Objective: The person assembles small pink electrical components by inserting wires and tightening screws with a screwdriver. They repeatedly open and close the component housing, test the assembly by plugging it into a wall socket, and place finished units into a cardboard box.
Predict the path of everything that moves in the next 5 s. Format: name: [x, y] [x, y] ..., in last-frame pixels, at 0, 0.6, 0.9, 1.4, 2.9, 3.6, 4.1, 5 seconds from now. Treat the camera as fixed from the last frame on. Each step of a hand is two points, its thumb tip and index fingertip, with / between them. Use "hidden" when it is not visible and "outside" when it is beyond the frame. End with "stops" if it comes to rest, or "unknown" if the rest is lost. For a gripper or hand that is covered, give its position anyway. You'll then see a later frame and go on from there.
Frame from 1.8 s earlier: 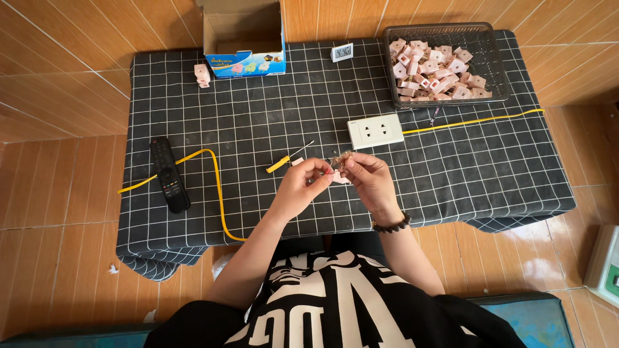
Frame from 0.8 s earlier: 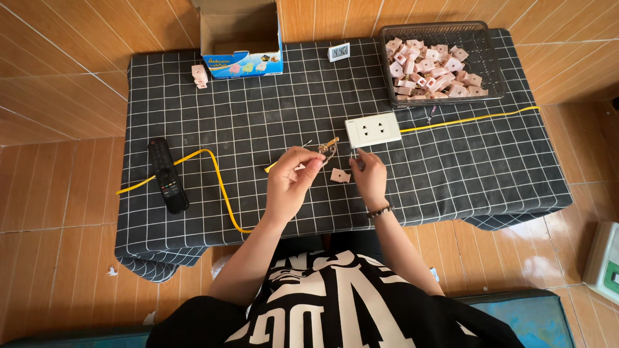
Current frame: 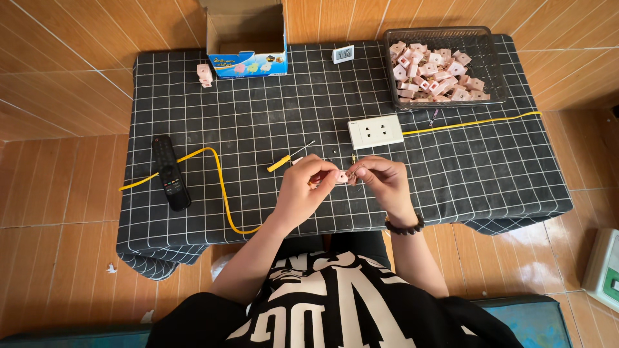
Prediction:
yellow cable with stripped wire ends: [222, 187] [223, 187] [223, 182] [234, 178] stops
pink plug housing base: [341, 177] [341, 177] [341, 177] [341, 177] [364, 184] [381, 178] [369, 172] [365, 186]
brass plug pin: [353, 157] [353, 157] [353, 157] [353, 157] [353, 157] [356, 161] [359, 155] [363, 182]
brass plug pin: [350, 175] [358, 159] [357, 159] [361, 163] stops
left hand: [337, 173]/[339, 173] [309, 138]/[307, 124] [288, 106]/[287, 103] [307, 154]/[311, 146] [329, 160]/[334, 160] [348, 161]/[346, 159] [347, 159]/[352, 153] [349, 175]/[357, 177]
right hand: [354, 169]/[348, 173] [356, 154]/[358, 150] [355, 161]/[357, 156] [365, 162]/[367, 156] [362, 186]/[359, 177] [377, 183]/[376, 169] [365, 180]/[360, 159] [363, 200]/[352, 173]

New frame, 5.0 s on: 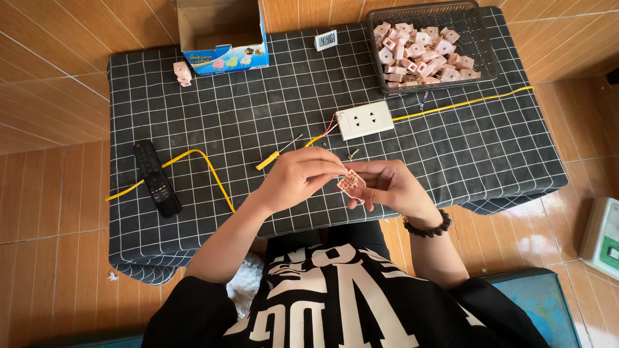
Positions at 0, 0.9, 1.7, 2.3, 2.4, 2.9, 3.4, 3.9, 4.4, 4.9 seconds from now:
pink plug housing base: [352, 184] [366, 171] [351, 165] [350, 162] stops
yellow and blue screwdriver: [275, 156] [277, 153] [255, 177] [296, 200] [301, 201] [301, 186] [318, 182] [314, 178] [308, 179] [316, 172]
brass plug pin: [352, 177] [370, 162] [356, 157] [354, 154] [353, 154] [356, 152] [355, 150] [353, 149] hidden hidden
left hand: [337, 171]/[344, 173] [275, 160]/[268, 147] [263, 179]/[261, 171] [302, 207]/[299, 195] [306, 208]/[304, 197] [306, 188]/[296, 181] [302, 179]/[344, 168] [320, 181]/[353, 162] [340, 187]/[340, 149] [313, 174]/[360, 164]
right hand: [354, 195]/[341, 168] [368, 168]/[363, 152] [353, 165]/[350, 145] [352, 165]/[353, 144] [350, 166]/[352, 144] [353, 165]/[357, 142] [351, 163]/[357, 142] [354, 170]/[354, 142] [349, 163]/[354, 142] [346, 160]/[353, 139]

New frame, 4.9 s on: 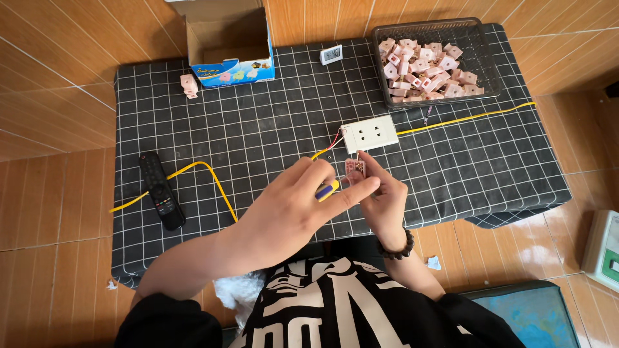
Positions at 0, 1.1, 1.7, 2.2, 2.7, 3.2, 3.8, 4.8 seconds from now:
pink plug housing base: [355, 171] [393, 157] [387, 163] [362, 184] [357, 191] [356, 193] [354, 194] [356, 185]
yellow and blue screwdriver: [328, 189] hidden [330, 157] [312, 177] [314, 185] [312, 190] hidden [247, 176]
brass plug pin: hidden [397, 148] [390, 153] [362, 174] hidden hidden hidden [356, 174]
brass plug pin: hidden hidden [345, 161] [351, 181] [346, 188] [348, 191] [347, 189] [347, 179]
left hand: [324, 189]/[372, 182] [358, 171]/[350, 173] [348, 163]/[346, 161] [345, 181]/[350, 181] [339, 184]/[346, 186] [340, 185]/[344, 191] [333, 180]/[339, 193] [261, 175]/[258, 171]
right hand: [354, 174]/[361, 153] [395, 155]/[396, 141] [385, 169]/[387, 145] [362, 198]/[355, 165] [361, 204]/[351, 173] [359, 205]/[348, 174] [350, 202]/[344, 181] [352, 192]/[353, 166]

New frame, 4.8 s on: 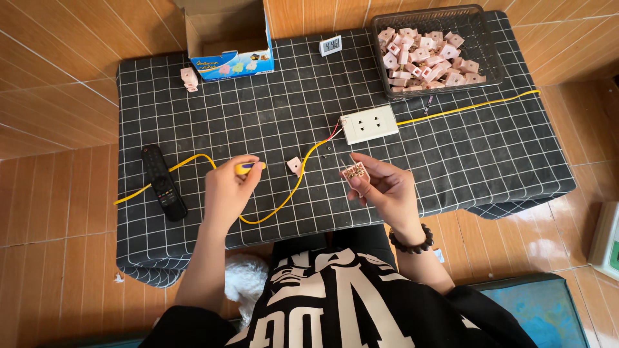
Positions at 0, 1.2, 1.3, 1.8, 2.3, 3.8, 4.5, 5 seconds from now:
pink plug housing base: [355, 174] [355, 171] [354, 170] [351, 168] hidden [364, 158] [356, 160] [353, 167]
pink plug housing cover: [295, 166] [295, 166] [295, 166] [295, 166] [295, 166] [295, 166] [281, 154] [342, 169]
yellow and blue screwdriver: [248, 167] [305, 207] [308, 206] [299, 196] [305, 188] [252, 146] [262, 146] [262, 146]
brass plug pin: [355, 163] [356, 160] [355, 160] [351, 158] hidden [368, 148] [359, 144] hidden
brass plug pin: [345, 167] [347, 162] [346, 162] [343, 160] hidden [358, 149] [350, 144] hidden
left hand: [261, 166]/[258, 162] [300, 213]/[303, 216] [322, 230]/[307, 212] [302, 185]/[336, 173] [319, 177]/[348, 147] [258, 156]/[252, 145] [286, 165]/[287, 151] [340, 186]/[347, 175]
right hand: [351, 181]/[353, 156] [351, 177]/[356, 152] [349, 177]/[354, 152] [346, 174]/[351, 150] [343, 175]/[343, 155] [361, 160]/[364, 142] [370, 159]/[356, 142] [362, 166]/[348, 148]

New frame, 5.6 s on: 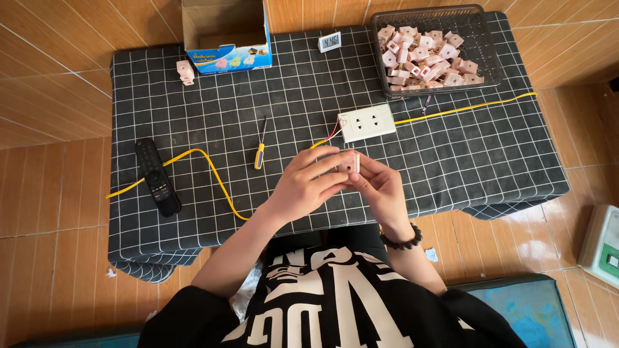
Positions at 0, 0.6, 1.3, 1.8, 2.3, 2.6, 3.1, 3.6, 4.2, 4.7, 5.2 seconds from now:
pink plug housing base: [355, 163] [374, 160] [371, 158] [360, 157] [354, 159] [352, 158] [361, 158] [364, 160] [355, 162] [344, 162] [330, 168]
pink plug housing cover: [348, 163] [373, 157] [372, 156] [360, 155] [351, 156] [348, 156] [362, 156] [364, 159] [356, 162] [342, 162] [327, 169]
left hand: [347, 180]/[347, 175] [323, 147]/[327, 146] [318, 156]/[318, 156] [343, 160]/[345, 161] [348, 162]/[345, 164] [343, 162]/[340, 159] [329, 145]/[329, 145] [327, 145]/[321, 148] [344, 162]/[352, 159] [338, 162]/[343, 158] [309, 154]/[310, 153]
right hand: [352, 174]/[349, 150] [376, 158]/[370, 149] [374, 160]/[369, 151] [354, 166]/[360, 152] [343, 169]/[351, 152] [340, 170]/[349, 152] [359, 162]/[362, 151] [363, 163]/[363, 152] [355, 166]/[356, 153] [342, 168]/[344, 158] [326, 172]/[325, 165]

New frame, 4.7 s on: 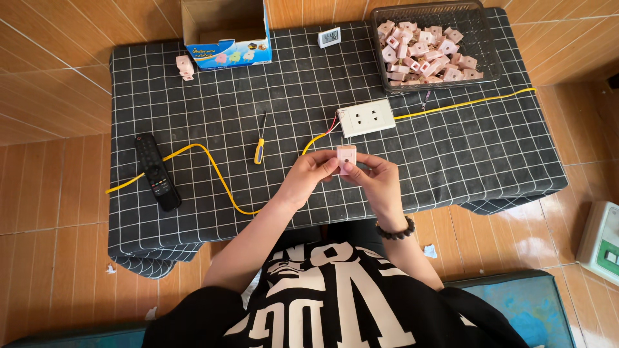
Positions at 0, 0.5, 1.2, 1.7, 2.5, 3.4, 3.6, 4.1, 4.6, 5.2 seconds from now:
pink plug housing base: [346, 159] [332, 165] [356, 154] [355, 155] [351, 154] [348, 154] [349, 155] [344, 156] [348, 157] [340, 157]
pink plug housing cover: [346, 158] [332, 164] [356, 153] [355, 154] [351, 153] [346, 153] [347, 154] [343, 156] [347, 157] [339, 157]
yellow and blue screwdriver: [260, 145] [260, 145] [267, 149] [311, 194] [322, 171] [330, 167] [314, 173] [328, 185] [314, 171] hidden
left hand: [341, 159]/[346, 155] [311, 151]/[312, 150] [274, 148]/[268, 144] [316, 199]/[318, 185] [329, 175]/[329, 176] [333, 170]/[356, 157] [334, 173]/[339, 141] [335, 183]/[367, 176] [337, 170]/[340, 147] [337, 185]/[350, 176]
right hand: [345, 164]/[346, 155] [329, 169]/[327, 162] [349, 163]/[351, 157] [346, 166]/[350, 157] [339, 166]/[349, 156] [338, 165]/[347, 159] [334, 166]/[343, 157] stops

